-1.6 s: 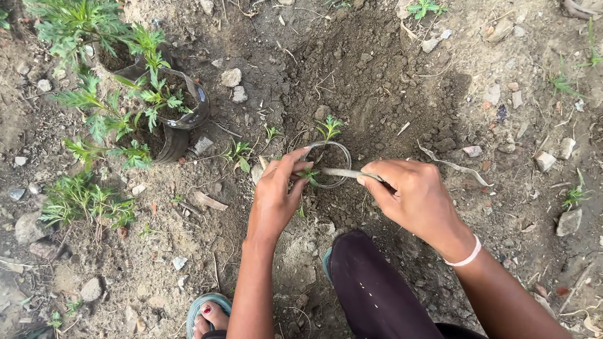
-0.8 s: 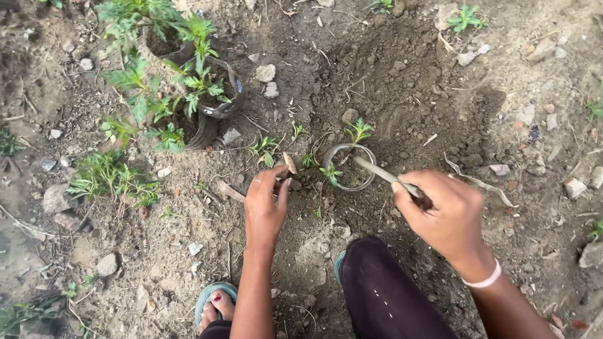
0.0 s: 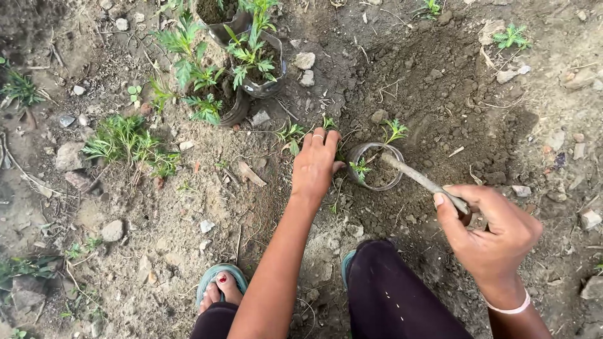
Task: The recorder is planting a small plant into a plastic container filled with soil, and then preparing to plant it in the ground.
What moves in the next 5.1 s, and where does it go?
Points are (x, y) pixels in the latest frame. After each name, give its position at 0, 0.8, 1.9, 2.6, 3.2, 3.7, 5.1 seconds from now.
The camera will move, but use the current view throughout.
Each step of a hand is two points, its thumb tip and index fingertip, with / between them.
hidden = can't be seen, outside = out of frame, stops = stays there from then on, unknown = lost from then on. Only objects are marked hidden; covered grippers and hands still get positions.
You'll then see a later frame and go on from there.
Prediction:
wooden stick: (422, 180) (428, 180) (411, 180) (403, 177) (397, 176) (391, 179) (422, 178)
green seedling with long root: (328, 122) hidden (340, 179) (348, 185) (345, 170) (353, 172) (395, 149)
left hand: (340, 166)/(335, 137) (345, 133)/(343, 127) (364, 157)/(364, 125) (366, 193)/(372, 180) (366, 180)/(372, 166) (373, 181)/(381, 167) (394, 162)/(387, 151)
right hand: (443, 192)/(453, 188) (448, 191)/(457, 188) (419, 190)/(420, 181) (389, 176)/(402, 181) (404, 177)/(409, 178) (396, 187)/(395, 181) (430, 184)/(433, 178)

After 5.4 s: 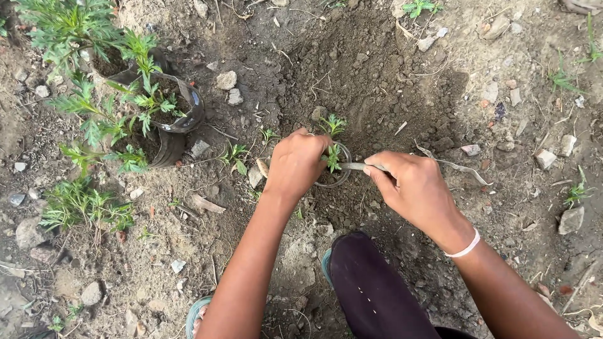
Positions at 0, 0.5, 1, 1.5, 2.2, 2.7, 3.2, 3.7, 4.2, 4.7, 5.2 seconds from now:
wooden stick: (360, 167) (362, 167) (362, 168) (363, 168) (345, 188) (342, 186) (351, 153) (348, 154) (347, 158) (350, 165) (353, 168)
green seedling with long root: (333, 158) (336, 167) (341, 162) (340, 168) (334, 168) (334, 168) (333, 169) (329, 171) stops
left hand: (322, 162)/(324, 153) (319, 162)/(322, 163) (325, 162)/(333, 153) (337, 180)/(334, 162) (321, 166)/(323, 162) (321, 167)/(323, 162) (319, 167)/(323, 162) (315, 165)/(317, 140) (291, 186)/(285, 166) (311, 181)/(297, 162) (310, 181)/(296, 160)
right hand: (369, 171)/(368, 162) (371, 168)/(370, 161) (365, 171)/(366, 162) (367, 172)/(368, 164) (357, 198)/(359, 188) (352, 195)/(353, 185) (362, 162)/(365, 155) (358, 164)/(360, 156) (353, 167)/(354, 158) (354, 178)/(356, 168) (359, 177)/(360, 169)

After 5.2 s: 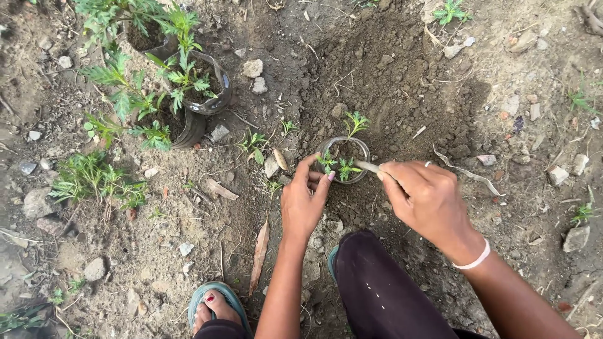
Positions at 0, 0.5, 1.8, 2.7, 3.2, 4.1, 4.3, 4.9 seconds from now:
wooden stick: (371, 168) (449, 124) (379, 68) stops
small clear plastic container with soil: (344, 160) (345, 162) (299, 169) (313, 178) (315, 173) stops
green seedling with long root: (348, 169) (348, 169) (299, 177) (317, 186) (319, 181) stops
left hand: (329, 176)/(316, 155) (342, 186)/(317, 154) (328, 187)/(279, 145) (330, 197)/(299, 151) (335, 193)/(301, 144) stops
right hand: (383, 175)/(385, 167) (462, 129)/(463, 126) (415, 203)/(396, 183) (486, 117)/(506, 103) (407, 167)/(407, 152) (405, 168)/(401, 160) (395, 170)/(405, 165) (562, 179)/(560, 182)

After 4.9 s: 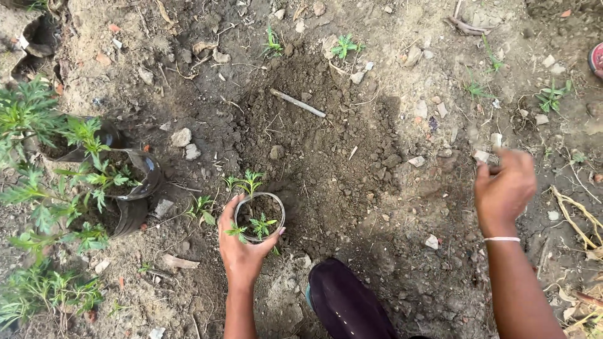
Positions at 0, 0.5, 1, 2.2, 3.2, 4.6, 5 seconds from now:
small clear plastic container with soil: (259, 217) (259, 215) (259, 214) (261, 212) (290, 199) stops
green seedling with long root: (262, 225) (263, 224) (262, 224) (264, 219) (293, 205) stops
handful of soil: hidden hidden hidden hidden (308, 171) (290, 169) (279, 175)
left hand: (282, 233)/(234, 196) (283, 232)/(236, 195) (281, 230)/(234, 195) (284, 228)/(240, 193) (311, 221)/(271, 182) stops
right hand: (473, 161)/(473, 163) (364, 185)/(354, 169) (343, 185)/(339, 175) (301, 193)/(307, 187) (308, 151)/(312, 146) (282, 138)/(283, 161) (264, 160)/(260, 163)

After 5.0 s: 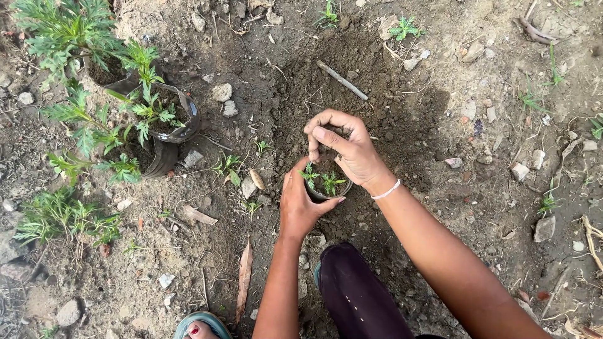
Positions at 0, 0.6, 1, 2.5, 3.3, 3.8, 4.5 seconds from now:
handful of soil: (330, 149) (332, 145) (325, 158) (356, 205) (348, 206) (337, 193) (338, 182)
left hand: (344, 200)/(308, 158) (345, 202)/(310, 157) (345, 203)/(310, 156) (299, 180)/(298, 172) (303, 195)/(300, 176) (305, 194)/(302, 176) (323, 174)/(323, 153)
right hand: (318, 131)/(312, 134) (329, 120)/(315, 142) (312, 130)/(309, 149) (363, 192)/(343, 187) (355, 199)/(334, 192) (345, 190)/(325, 185) (351, 185)/(331, 178)

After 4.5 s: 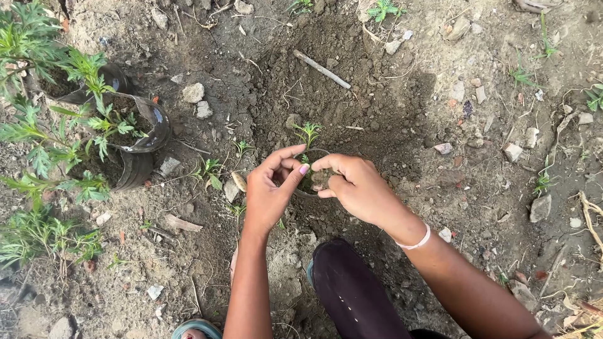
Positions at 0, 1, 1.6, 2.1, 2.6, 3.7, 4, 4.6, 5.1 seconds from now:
tiny green seedling: (242, 146) (242, 146) (242, 146) (242, 146) (242, 146) (242, 146) (242, 146) (214, 140) (167, 177)
left hand: (304, 170)/(302, 147) (266, 181)/(267, 169) (266, 201)/(268, 179) (268, 197)/(269, 178) (268, 197)/(269, 178) (198, 190)/(193, 186) (232, 172)/(221, 172) (211, 157)/(207, 159) (167, 194)/(162, 188)
right hand: (335, 179)/(314, 173) (369, 193)/(359, 177) (330, 181)/(324, 161) (340, 172)/(356, 168) (358, 171)/(353, 161) (350, 141)/(355, 136) (351, 147)/(354, 138) stops

